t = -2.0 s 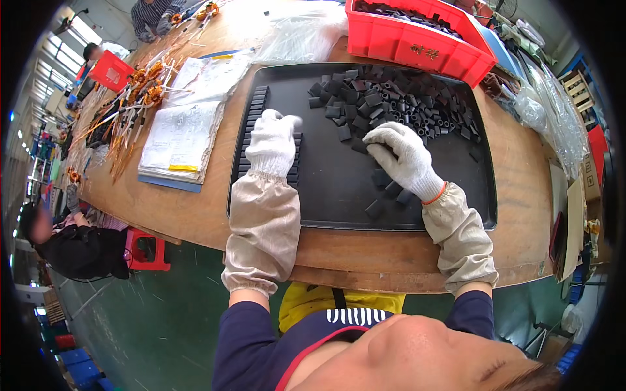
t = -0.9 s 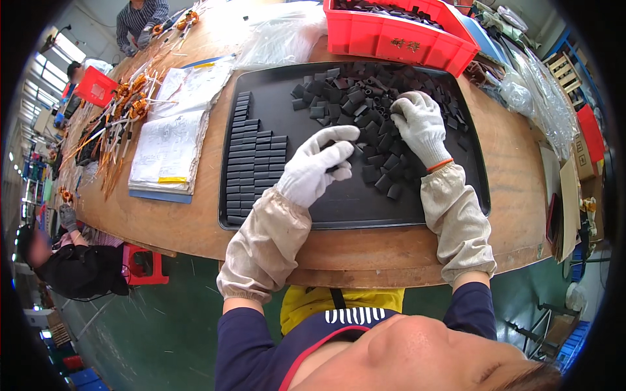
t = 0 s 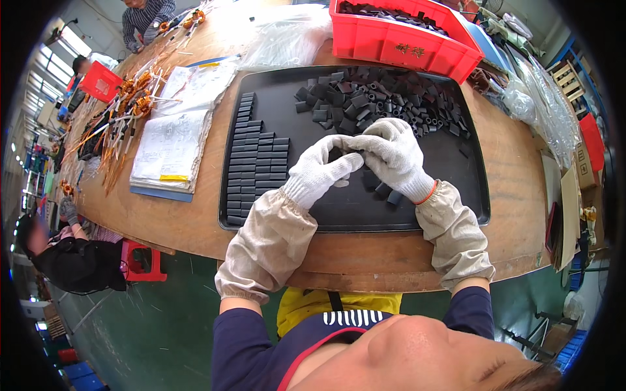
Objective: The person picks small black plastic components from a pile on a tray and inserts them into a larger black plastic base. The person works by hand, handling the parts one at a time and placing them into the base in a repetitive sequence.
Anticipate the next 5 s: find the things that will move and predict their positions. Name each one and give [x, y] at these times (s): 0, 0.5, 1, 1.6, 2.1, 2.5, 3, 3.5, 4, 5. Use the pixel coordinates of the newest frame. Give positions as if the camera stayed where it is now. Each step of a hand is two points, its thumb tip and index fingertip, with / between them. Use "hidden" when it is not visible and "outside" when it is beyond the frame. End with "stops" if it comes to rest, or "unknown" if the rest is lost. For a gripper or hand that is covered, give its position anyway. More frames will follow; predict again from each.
black plastic sleeve: [337, 153] [323, 145] [343, 152] [346, 149] [347, 147] [345, 148] [269, 122] [267, 129] stops
left hand: [359, 156]/[354, 145] [344, 142]/[340, 135] [359, 155]/[355, 148] [353, 155]/[350, 148] [352, 153]/[353, 146] [349, 154]/[349, 140] [265, 129]/[265, 116] [257, 126]/[251, 125] [296, 121]/[302, 103] [335, 134]/[357, 137]
right hand: [366, 155]/[351, 144] [364, 146]/[364, 131] [371, 150]/[362, 140] [369, 141]/[368, 132] [363, 149]/[362, 142] [360, 153]/[358, 145] [361, 147]/[360, 140] [364, 143]/[363, 137] [396, 112]/[396, 105] [401, 109]/[404, 98]

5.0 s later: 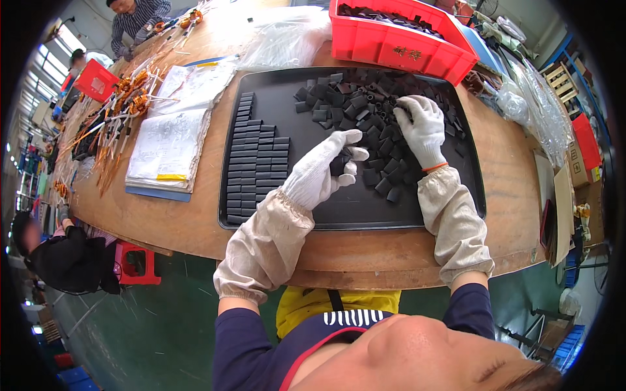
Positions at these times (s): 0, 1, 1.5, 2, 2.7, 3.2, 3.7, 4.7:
black plastic sleeve: [341, 159] [352, 146] [350, 146] [354, 145] [339, 166] [300, 220] [301, 221] hidden
left hand: [337, 133]/[357, 138] [356, 148]/[357, 151] [355, 152]/[355, 149] [355, 152]/[355, 149] [300, 113]/[307, 110] [251, 104]/[269, 97] [287, 109]/[323, 115] [348, 153]/[350, 154]
right hand: [399, 111]/[403, 100] [370, 153]/[358, 144] [369, 144]/[370, 135] [363, 149]/[363, 143] [351, 170]/[344, 157] [329, 226]/[310, 219] [334, 199]/[323, 188] [361, 153]/[359, 141]

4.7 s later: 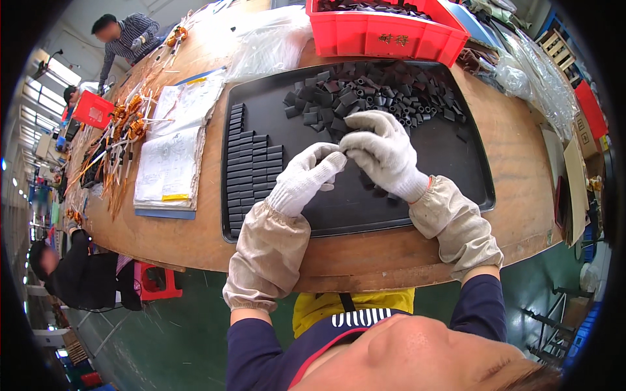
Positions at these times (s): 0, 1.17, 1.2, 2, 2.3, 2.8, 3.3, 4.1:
black plastic sleeve: [337, 152] [337, 145] [339, 144] [342, 147] [346, 149] [344, 148] [348, 152] [304, 215]
left hand: [340, 155]/[344, 154] [334, 148]/[338, 134] [334, 148]/[339, 135] [341, 154]/[342, 145] [340, 154]/[342, 144] [338, 155]/[343, 149] [346, 159]/[347, 152] [244, 120]/[259, 109]
right hand: [355, 153]/[349, 141] [380, 116]/[382, 105] [379, 118]/[382, 109] [357, 151]/[349, 135] [355, 153]/[350, 137] [355, 156]/[353, 143] [356, 159]/[353, 145] [327, 215]/[315, 208]

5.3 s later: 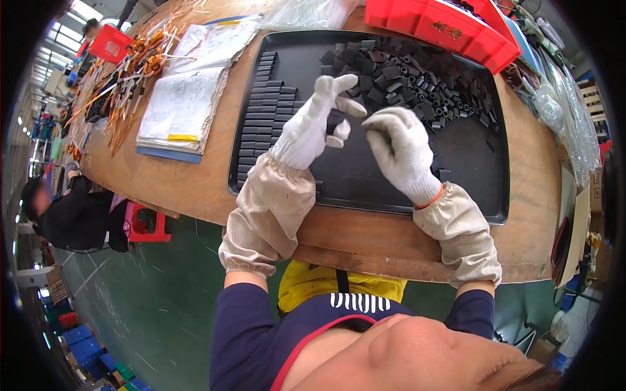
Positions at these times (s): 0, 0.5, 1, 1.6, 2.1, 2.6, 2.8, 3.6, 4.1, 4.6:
black plastic sleeve: [335, 121] [358, 134] [379, 118] [368, 109] [383, 125] [394, 152] [396, 160] [390, 179] [310, 175] hidden
left hand: [322, 74]/[352, 85] [355, 93]/[371, 97] [369, 115]/[380, 119] [358, 109]/[364, 111] [376, 130]/[378, 125] [391, 158]/[389, 146] [395, 168]/[391, 154] [379, 184]/[377, 165] [295, 174]/[302, 161] [344, 163]/[337, 139]
right hand: [370, 134]/[370, 125] [371, 138]/[367, 129] [388, 118]/[382, 112] [452, 108]/[455, 101] [439, 116]/[444, 108] [419, 146]/[412, 133] [413, 157]/[408, 143] [411, 183]/[411, 169] [434, 146]/[436, 133] [470, 106]/[470, 97]

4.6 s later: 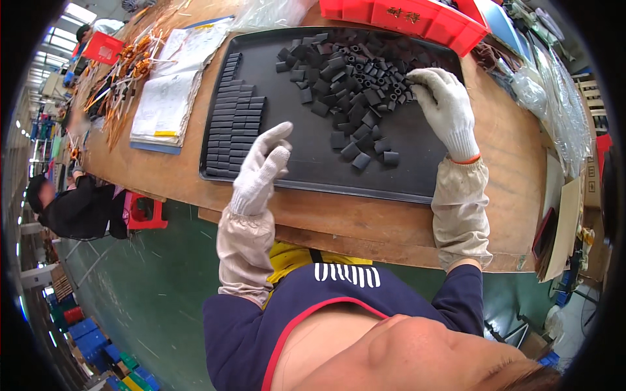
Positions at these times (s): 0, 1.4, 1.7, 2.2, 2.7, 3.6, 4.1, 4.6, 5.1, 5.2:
black plastic sleeve: hidden [350, 141] [348, 142] [345, 139] [345, 143] [264, 143] [268, 154] [268, 159] [264, 154] [264, 154]
left hand: [283, 149]/[283, 128] [347, 144]/[350, 135] [351, 149]/[350, 136] [345, 147]/[345, 136] [345, 149]/[346, 141] [260, 148]/[262, 137] [263, 153]/[271, 144] [260, 161]/[273, 154] [298, 135]/[318, 116] [320, 135]/[326, 117]
right hand: [415, 88]/[414, 79] [363, 138]/[351, 131] [362, 140]/[350, 132] [357, 134]/[352, 122] [356, 137]/[355, 129] [356, 133]/[350, 113] [361, 124]/[356, 108] [363, 123]/[357, 108] [353, 141]/[344, 127] [347, 159]/[337, 146]

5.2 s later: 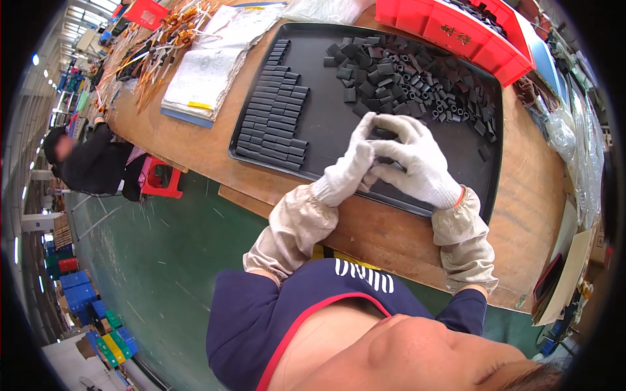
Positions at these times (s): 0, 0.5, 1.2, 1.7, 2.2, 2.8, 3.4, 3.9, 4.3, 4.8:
black plastic sleeve: hidden hidden [380, 154] [380, 153] [382, 150] [380, 146] [370, 147] [300, 136] stops
left hand: [361, 137]/[367, 120] [311, 158]/[300, 117] [380, 157]/[383, 151] [380, 157]/[382, 155] [378, 154]/[381, 149] [377, 149]/[380, 145] [368, 154]/[368, 137] [288, 141]/[304, 128] [230, 102]/[229, 98] [239, 101]/[235, 99]
right hand: [382, 166]/[375, 151] [391, 151]/[389, 141] [392, 160]/[380, 147] [443, 125]/[440, 106] [393, 152]/[388, 137] [393, 152]/[384, 137] [388, 158]/[385, 139] [390, 152]/[386, 123] [387, 151]/[383, 127] [390, 153]/[386, 130]

